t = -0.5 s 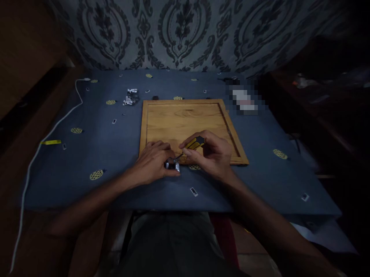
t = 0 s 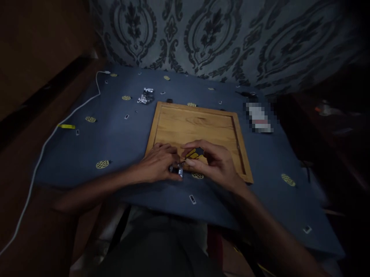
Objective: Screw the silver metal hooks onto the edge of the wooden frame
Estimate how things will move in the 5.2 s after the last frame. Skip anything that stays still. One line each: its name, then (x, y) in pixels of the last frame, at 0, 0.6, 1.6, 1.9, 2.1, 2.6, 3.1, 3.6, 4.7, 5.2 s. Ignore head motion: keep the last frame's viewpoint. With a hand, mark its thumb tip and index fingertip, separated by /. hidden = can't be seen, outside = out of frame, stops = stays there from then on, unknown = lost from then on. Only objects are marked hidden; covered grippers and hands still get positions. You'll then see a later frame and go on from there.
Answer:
yellow and black screwdriver: (191, 155) (193, 155) (198, 155) (213, 154) (207, 154) (204, 154) (198, 165) (202, 154) (202, 155) (199, 156)
right hand: (182, 160)/(184, 155) (184, 162)/(192, 165) (191, 153)/(193, 154) (208, 152)/(206, 150) (201, 151)/(200, 152) (198, 152)/(197, 151) (190, 166)/(188, 164) (197, 154)/(191, 150) (193, 155)/(193, 152) (190, 160)/(188, 155)

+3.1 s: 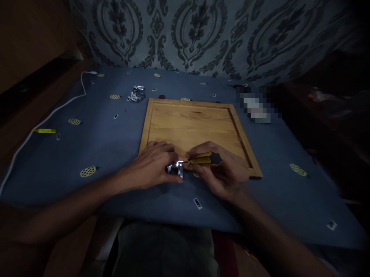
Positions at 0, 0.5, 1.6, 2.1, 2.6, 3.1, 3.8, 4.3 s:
yellow and black screwdriver: (200, 160) (204, 147) (204, 149) (201, 150) (201, 149) (211, 148) (203, 152) (201, 152)
right hand: (191, 163)/(188, 160) (197, 148)/(190, 144) (193, 149)/(192, 147) (190, 155)/(187, 150) (188, 152)/(197, 158) (197, 151)/(196, 149) (187, 153)/(194, 156) (188, 156)/(189, 159)

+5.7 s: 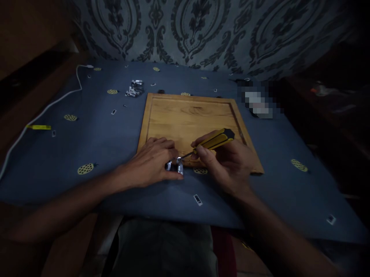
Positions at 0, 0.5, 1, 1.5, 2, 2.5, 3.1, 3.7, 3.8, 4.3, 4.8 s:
yellow and black screwdriver: (208, 145) (205, 151) (205, 149) (210, 147) (209, 146) (206, 148) (207, 147) (208, 149) (208, 149) (207, 148) (230, 143)
right hand: (193, 146)/(194, 146) (186, 156)/(190, 154) (187, 153)/(190, 154) (194, 147)/(196, 147) (196, 146)/(195, 146) (192, 152)/(187, 148) (195, 152)/(185, 139) (197, 155)/(189, 152) (194, 155)/(191, 154) (187, 153)/(196, 153) (212, 142)/(206, 143)

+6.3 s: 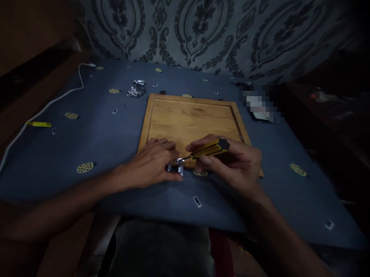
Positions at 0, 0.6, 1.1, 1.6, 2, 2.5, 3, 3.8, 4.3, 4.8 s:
yellow and black screwdriver: (205, 151) (206, 150) (219, 145) (209, 147) (207, 150) (207, 148) (212, 148) (207, 155) (209, 150) (223, 145)
right hand: (193, 159)/(191, 156) (188, 155)/(198, 153) (210, 144)/(208, 140) (197, 147)/(198, 142) (193, 151)/(193, 148) (193, 151)/(191, 145) (201, 148)/(199, 145) (191, 158)/(190, 155) (189, 152)/(203, 154) (211, 141)/(209, 141)

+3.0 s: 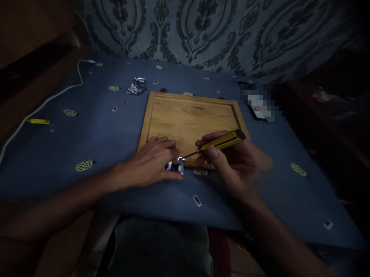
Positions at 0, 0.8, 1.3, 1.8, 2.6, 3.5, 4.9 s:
yellow and black screwdriver: (213, 146) (208, 154) (210, 148) (225, 144) (215, 148) (212, 149) (208, 148)
right hand: (202, 146)/(200, 143) (192, 156)/(191, 153) (190, 151)/(204, 153) (213, 139)/(210, 139) (209, 142)/(202, 148) (196, 151)/(198, 161) (189, 151)/(203, 154)

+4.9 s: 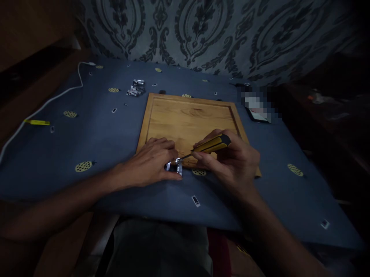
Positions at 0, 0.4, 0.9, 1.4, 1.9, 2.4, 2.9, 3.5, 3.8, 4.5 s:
yellow and black screwdriver: (206, 148) (230, 144) (210, 147) (207, 149) (206, 150) (208, 150) (213, 146) (207, 148) (207, 149) (214, 140)
right hand: (187, 151)/(201, 155) (219, 141)/(217, 142) (194, 148)/(203, 150) (187, 153)/(193, 152) (186, 151)/(192, 153) (190, 149)/(196, 156) (198, 144)/(199, 147) (188, 149)/(195, 154) (187, 151)/(195, 155) (206, 132)/(208, 137)

